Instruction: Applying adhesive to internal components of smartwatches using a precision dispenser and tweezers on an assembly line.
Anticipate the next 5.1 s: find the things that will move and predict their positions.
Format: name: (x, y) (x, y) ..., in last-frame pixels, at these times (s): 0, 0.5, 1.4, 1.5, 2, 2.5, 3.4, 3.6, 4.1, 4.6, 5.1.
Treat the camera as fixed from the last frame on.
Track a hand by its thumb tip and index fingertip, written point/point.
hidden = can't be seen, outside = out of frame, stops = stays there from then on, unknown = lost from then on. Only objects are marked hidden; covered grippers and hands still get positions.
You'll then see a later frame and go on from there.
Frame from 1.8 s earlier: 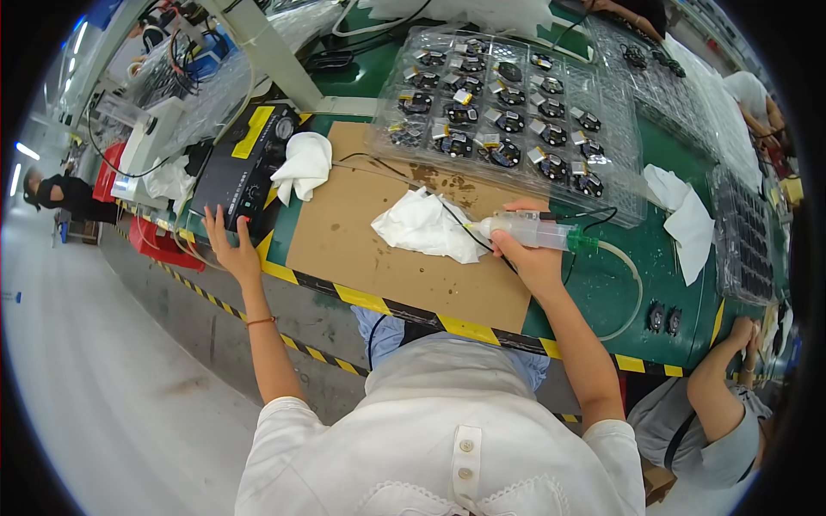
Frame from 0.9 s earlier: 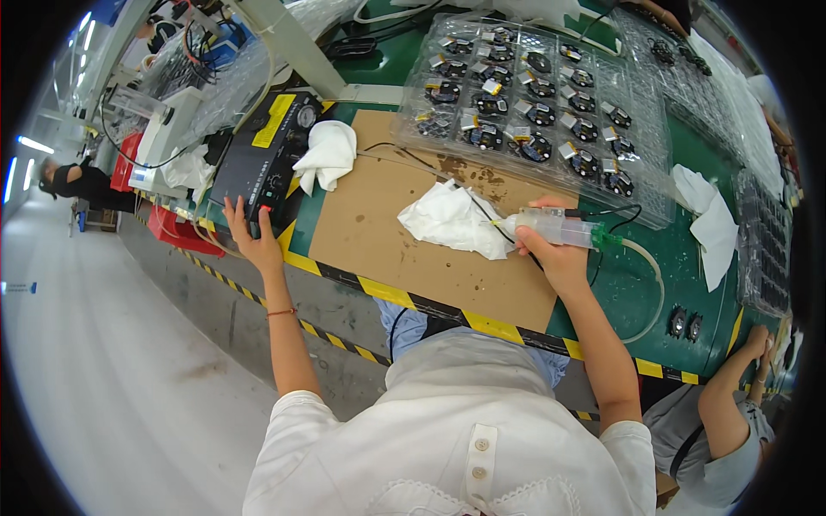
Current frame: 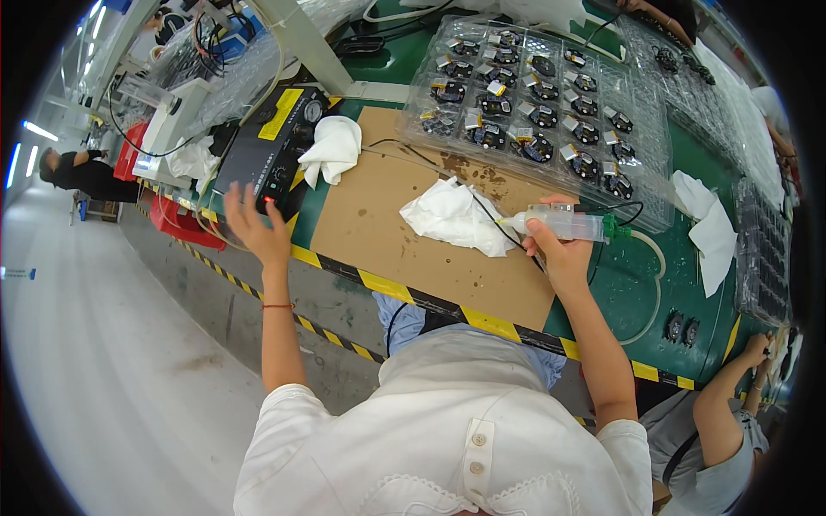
small folded white wipe: (333, 148) (333, 148) (333, 148) (333, 148) (333, 148) (333, 148) (354, 141) (354, 146) (358, 148) stops
left hand: (265, 202)/(250, 184) (300, 164)/(306, 144) (299, 165)/(313, 144) (300, 161)/(315, 139) (299, 160)/(316, 143) (296, 157)/(310, 142) (341, 135)/(330, 142) (340, 140)/(329, 146) (346, 143)/(330, 151) (353, 155)/(341, 156) (347, 154)/(340, 152)

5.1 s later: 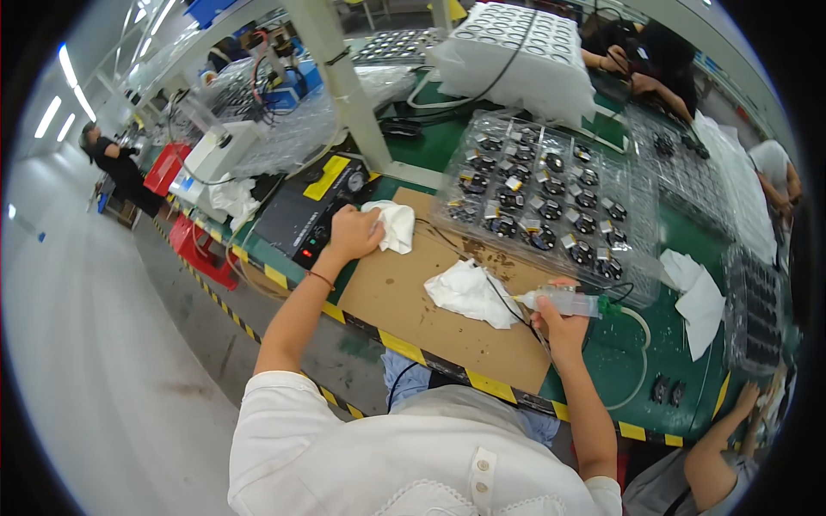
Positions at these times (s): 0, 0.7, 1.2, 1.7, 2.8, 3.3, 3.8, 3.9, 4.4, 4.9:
left hand: (381, 226)/(375, 223) (380, 225)/(370, 226) (343, 232)/(349, 218) (337, 219)/(353, 211) (349, 217)/(359, 209) (350, 223)/(352, 225) (348, 219)/(355, 206) (346, 217)/(356, 207) (350, 221)/(361, 208) (354, 215)/(364, 210)

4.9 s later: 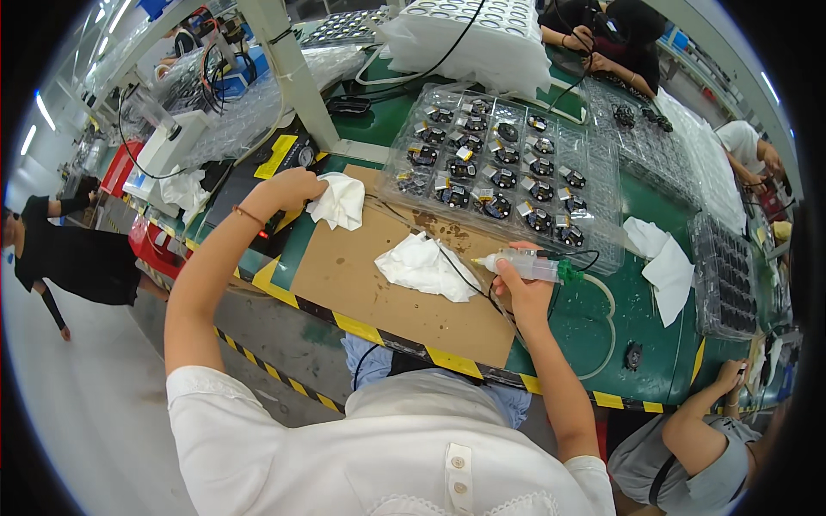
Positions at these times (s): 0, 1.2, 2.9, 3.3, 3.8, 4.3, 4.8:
clear adhesive syringe with green cap: (527, 266) (528, 265) (516, 271) (523, 266) (529, 255) (528, 261) (511, 291)
left hand: (303, 196)/(313, 191) (324, 187)/(331, 178) outside (397, 395)/(410, 380) (396, 422)/(405, 396) (450, 428)/(449, 421) (550, 412)/(560, 426)
right hand: (499, 262)/(512, 246) (499, 261)/(512, 243) (484, 270)/(498, 251) (494, 263)/(506, 247) (497, 253)/(508, 242) (498, 258)/(516, 244) (475, 284)/(494, 265)

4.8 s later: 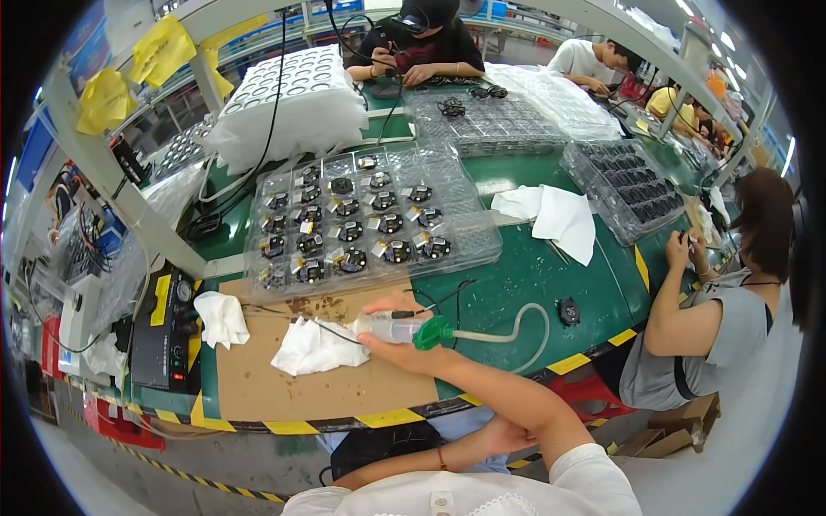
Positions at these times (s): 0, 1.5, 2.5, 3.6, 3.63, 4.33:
left hand: (523, 404)/(541, 409) (509, 402)/(521, 409) (400, 464)/(420, 468) (273, 248)/(257, 254) (273, 247)/(258, 253) (266, 243)/(252, 241)

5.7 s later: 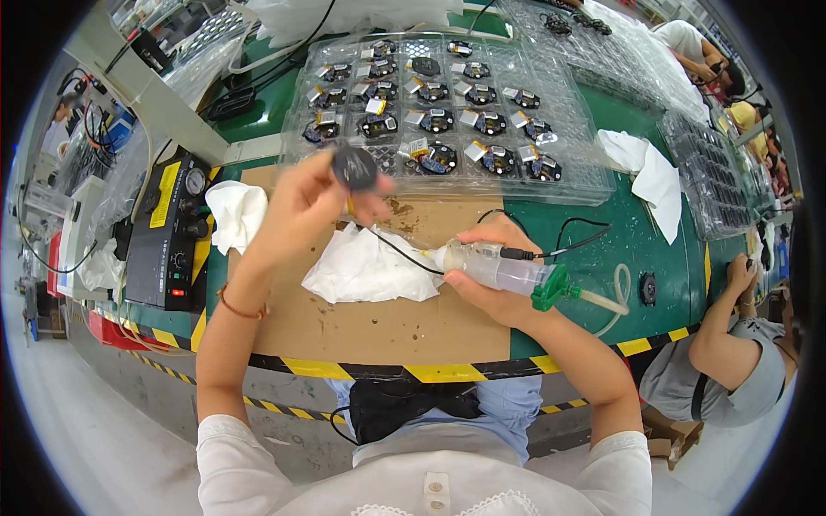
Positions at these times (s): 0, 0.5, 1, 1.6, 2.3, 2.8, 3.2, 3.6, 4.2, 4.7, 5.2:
clear adhesive syringe with green cap: (497, 268) (503, 268) (519, 260) (526, 254) (526, 282) (519, 286) (518, 286) (517, 284) (514, 302) stops
round smartwatch module with battery: (355, 169) (423, 340) (423, 353) (437, 342) (430, 329) stops
left hand: (355, 193)/(364, 178) (400, 348)/(405, 335) (399, 357)/(443, 325) (420, 361)/(435, 344) (418, 352)/(414, 329) (418, 351)/(427, 313) unknown
right hand: (447, 276)/(461, 238) (453, 278)/(467, 236) (468, 267)/(489, 226) (489, 252)/(514, 207) (493, 298)/(508, 256) (466, 313)/(474, 270) (463, 313)/(473, 268) (474, 317)/(491, 265) (465, 339)/(485, 284) stops

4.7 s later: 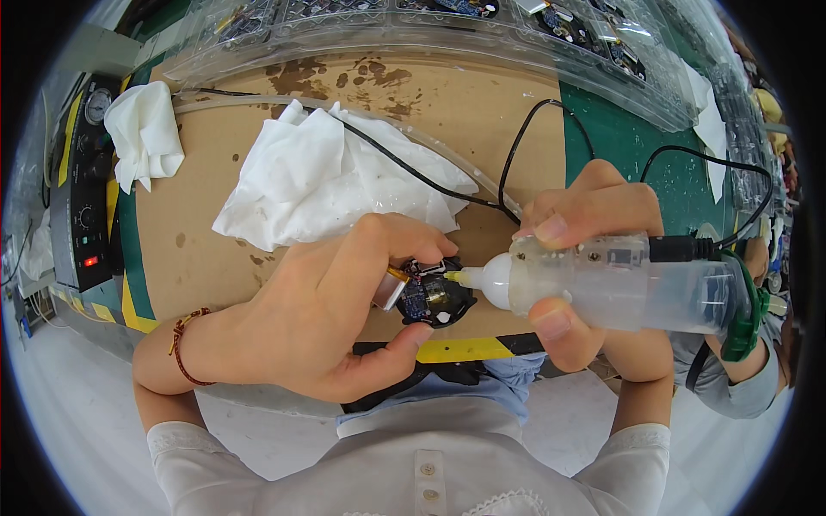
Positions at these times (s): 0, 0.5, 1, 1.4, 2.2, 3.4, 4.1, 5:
clear adhesive syringe with green cap: (612, 288) (611, 287) (616, 283) (620, 280) (652, 198) (552, 199) (558, 189) (593, 220)
round smartwatch module with battery: (435, 293) (435, 293) (436, 292) (435, 293) (389, 111) outside stops
round black smartwatch module: hidden hidden hidden hidden hidden outside hidden (468, 307)
left hand: (410, 324)/(420, 252) (409, 325)/(424, 253) (409, 323)/(427, 251) (412, 325)/(427, 252) (386, 184)/(357, 75) outside unknown
right hand: (503, 327)/(559, 233) (508, 326)/(558, 233) (516, 321)/(561, 230) (519, 320)/(562, 226) (582, 176)/(619, 135) (472, 219)/(490, 165) (479, 209)/(498, 155) (494, 207)/(568, 126)

